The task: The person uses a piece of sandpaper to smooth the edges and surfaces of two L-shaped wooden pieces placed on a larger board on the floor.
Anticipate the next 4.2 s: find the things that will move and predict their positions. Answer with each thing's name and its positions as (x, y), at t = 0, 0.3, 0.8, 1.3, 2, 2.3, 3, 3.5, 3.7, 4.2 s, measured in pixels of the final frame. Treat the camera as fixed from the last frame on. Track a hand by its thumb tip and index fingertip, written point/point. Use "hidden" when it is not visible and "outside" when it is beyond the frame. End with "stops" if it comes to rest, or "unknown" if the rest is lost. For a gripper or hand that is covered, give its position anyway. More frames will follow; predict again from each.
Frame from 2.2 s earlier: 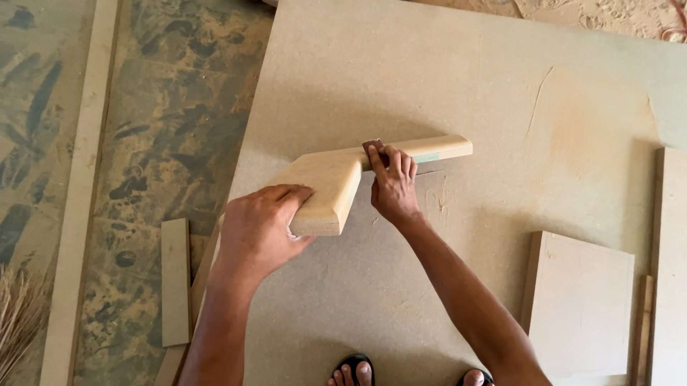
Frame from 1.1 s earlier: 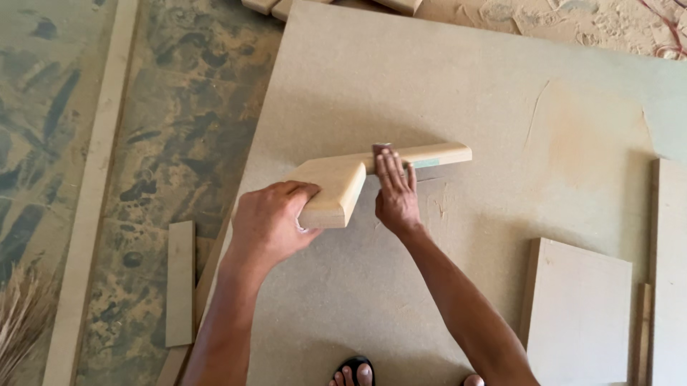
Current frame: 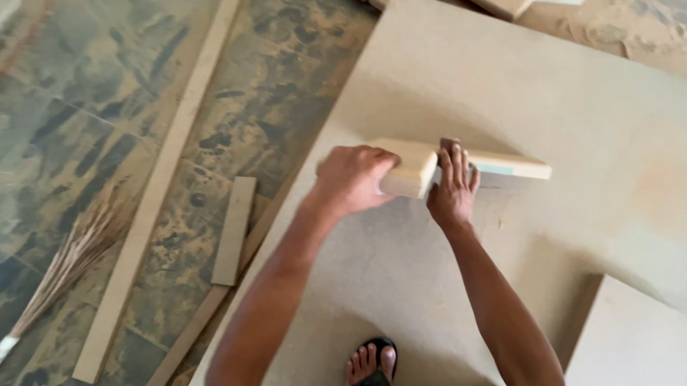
L-shaped wooden piece: (416, 153) (427, 144) (425, 139) (427, 136) (440, 136) (435, 133) (439, 142) stops
small brown piece of sandpaper: (450, 147) (454, 146) (456, 145) (448, 139) (461, 145) (531, 153) (472, 152) (536, 157) (476, 154) (520, 161)
left hand: (392, 194)/(393, 165) (374, 201)/(393, 168) (376, 204)/(393, 167) (374, 207)/(395, 169) (384, 219)/(406, 178) (378, 217)/(400, 178) (380, 213)/(403, 177) (386, 211)/(408, 172) stops
right hand: (437, 189)/(446, 152) (444, 186)/(455, 149) (448, 190)/(453, 148) (457, 182)/(447, 135) (470, 187)/(460, 139) (509, 191)/(516, 142) (482, 203)/(473, 153) (503, 204)/(527, 156) (473, 205)/(481, 157) (500, 203)/(517, 162)

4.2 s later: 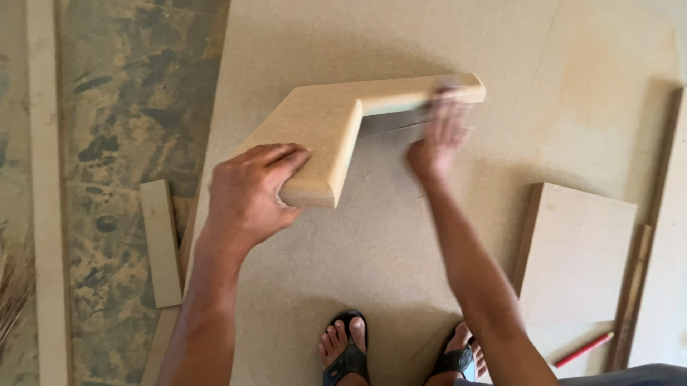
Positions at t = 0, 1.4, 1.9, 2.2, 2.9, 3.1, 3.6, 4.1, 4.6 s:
L-shaped wooden piece: (333, 103) (331, 106) (333, 107) (336, 108) (349, 102) (353, 106) (355, 111) (354, 114) (353, 109)
small brown piece of sandpaper: (443, 92) (464, 85) (431, 89) (456, 80) (428, 82) (466, 82) (480, 85) (465, 87) (448, 88)
left hand: (301, 200)/(307, 150) (300, 200)/(303, 153) (308, 190)/(309, 146) (307, 193)/(308, 147) (317, 189)/(318, 145) (318, 187)/(317, 143) (316, 186)/(319, 143) (319, 191)/(320, 149) (323, 187)/(323, 144)
right hand: (433, 143)/(440, 95) (430, 139)/(460, 89) (425, 143)/(428, 91) (427, 138)/(453, 87) (426, 141)/(426, 90) (440, 134)/(464, 85) (445, 134)/(479, 92) (441, 131)/(471, 86) (430, 138)/(454, 92)

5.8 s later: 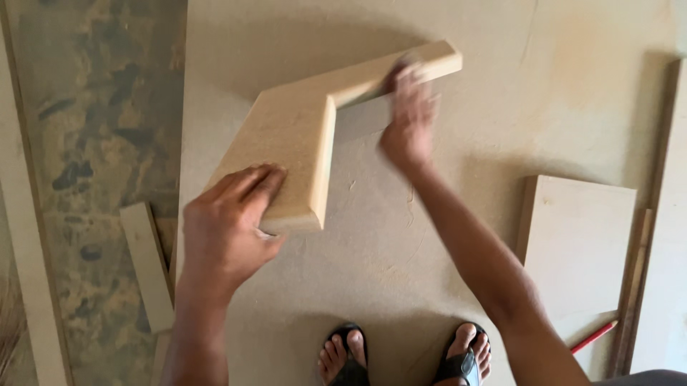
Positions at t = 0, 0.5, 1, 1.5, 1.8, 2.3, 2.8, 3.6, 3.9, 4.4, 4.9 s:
L-shaped wooden piece: (301, 106) (315, 132) (320, 145) (322, 152) (323, 147) (322, 148) (319, 146) (319, 145) (317, 144) (315, 134) (314, 141)
small brown piece of sandpaper: (401, 70) (441, 97) (428, 112) (419, 119) (392, 135) (350, 180) (348, 171) (345, 174) (344, 185) (346, 172) (348, 193)
left hand: (278, 223)/(279, 172) (301, 276)/(305, 239) (317, 283)/(322, 252) (324, 234)/(310, 204) (317, 217)/(309, 193) (318, 212)/(312, 191) (319, 212)/(312, 190) (319, 210)/(312, 188) (319, 210)/(312, 188) (320, 200)/(312, 179) (317, 183)/(310, 161)
right hand: (402, 129)/(406, 78) (433, 145)/(426, 98) (420, 156)/(415, 117) (420, 163)/(416, 123) (386, 148)/(384, 131) (346, 193)/(348, 171) (351, 180)/(344, 161) (350, 184)/(344, 161) (342, 198)/(347, 174) (338, 192)/(350, 165) (343, 218)/(352, 190)

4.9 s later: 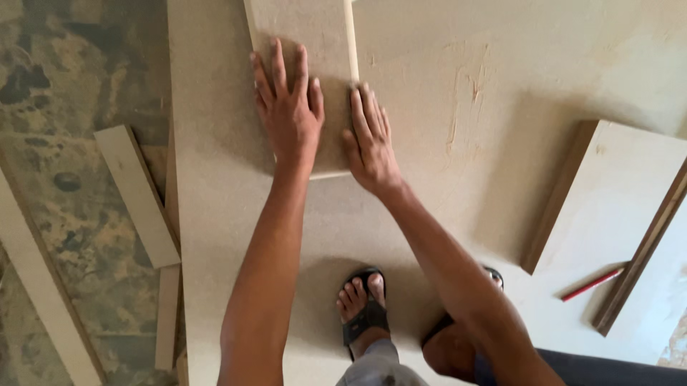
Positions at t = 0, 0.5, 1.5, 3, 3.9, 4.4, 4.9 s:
L-shaped wooden piece: (304, 15) (304, 24) outside (298, 13) outside (299, 18) (299, 13)
small brown piece of sandpaper: (355, 101) (355, 128) (355, 122) (360, 140) (348, 31) (356, 108) (359, 140)
right hand: (349, 136)/(360, 97) (346, 164)/(355, 126) (337, 160)/(352, 119) (349, 166)/(367, 127) (330, 73)/(355, 22) (345, 134)/(362, 87) (357, 159)/(367, 128)

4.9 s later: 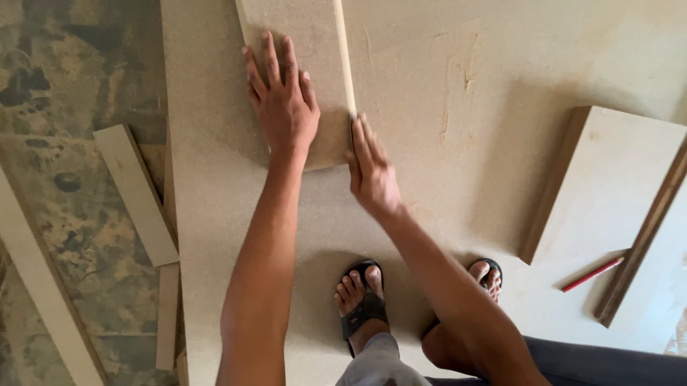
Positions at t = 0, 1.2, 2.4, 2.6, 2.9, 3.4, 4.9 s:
L-shaped wooden piece: (294, 13) (268, 55) (238, 114) (239, 111) (238, 103) (232, 103) (227, 100)
small brown piece of sandpaper: (353, 131) (425, 134) (405, 85) (400, 60) (397, 75) (394, 26) (392, 23)
left hand: (302, 74)/(287, 39) (327, 185)/(318, 148) (365, 63)/(347, 20) (362, 60)/(345, 18) (362, 55)/(345, 14) (359, 53)/(347, 18) (355, 53)/(342, 18)
right hand: (352, 149)/(361, 119) (435, 143)/(434, 133) (405, 112)/(414, 81) (385, 81)/(411, 51) (381, 102)/(402, 69) (380, 60)/(393, 25) (385, 54)/(400, 18)

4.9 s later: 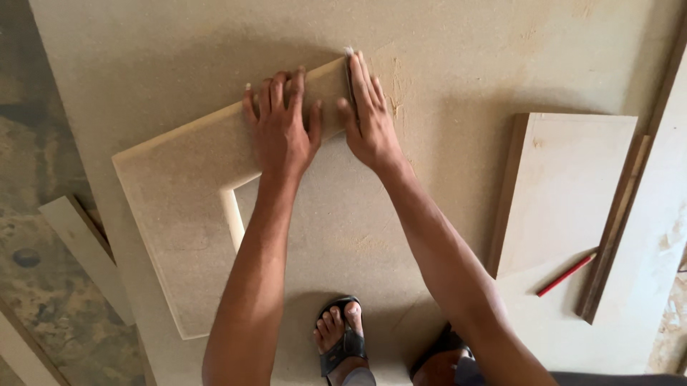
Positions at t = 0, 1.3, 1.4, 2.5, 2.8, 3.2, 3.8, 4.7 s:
small brown piece of sandpaper: (350, 70) (357, 81) (356, 62) (352, 64) (351, 74) (348, 71) (351, 84) (361, 113)
right hand: (347, 101)/(358, 62) (339, 112)/(358, 68) (342, 94)/(362, 52) (359, 88)/(357, 56) (355, 114)/(354, 80) (356, 113)/(351, 80) (350, 111)/(352, 77) (368, 129)/(367, 95)

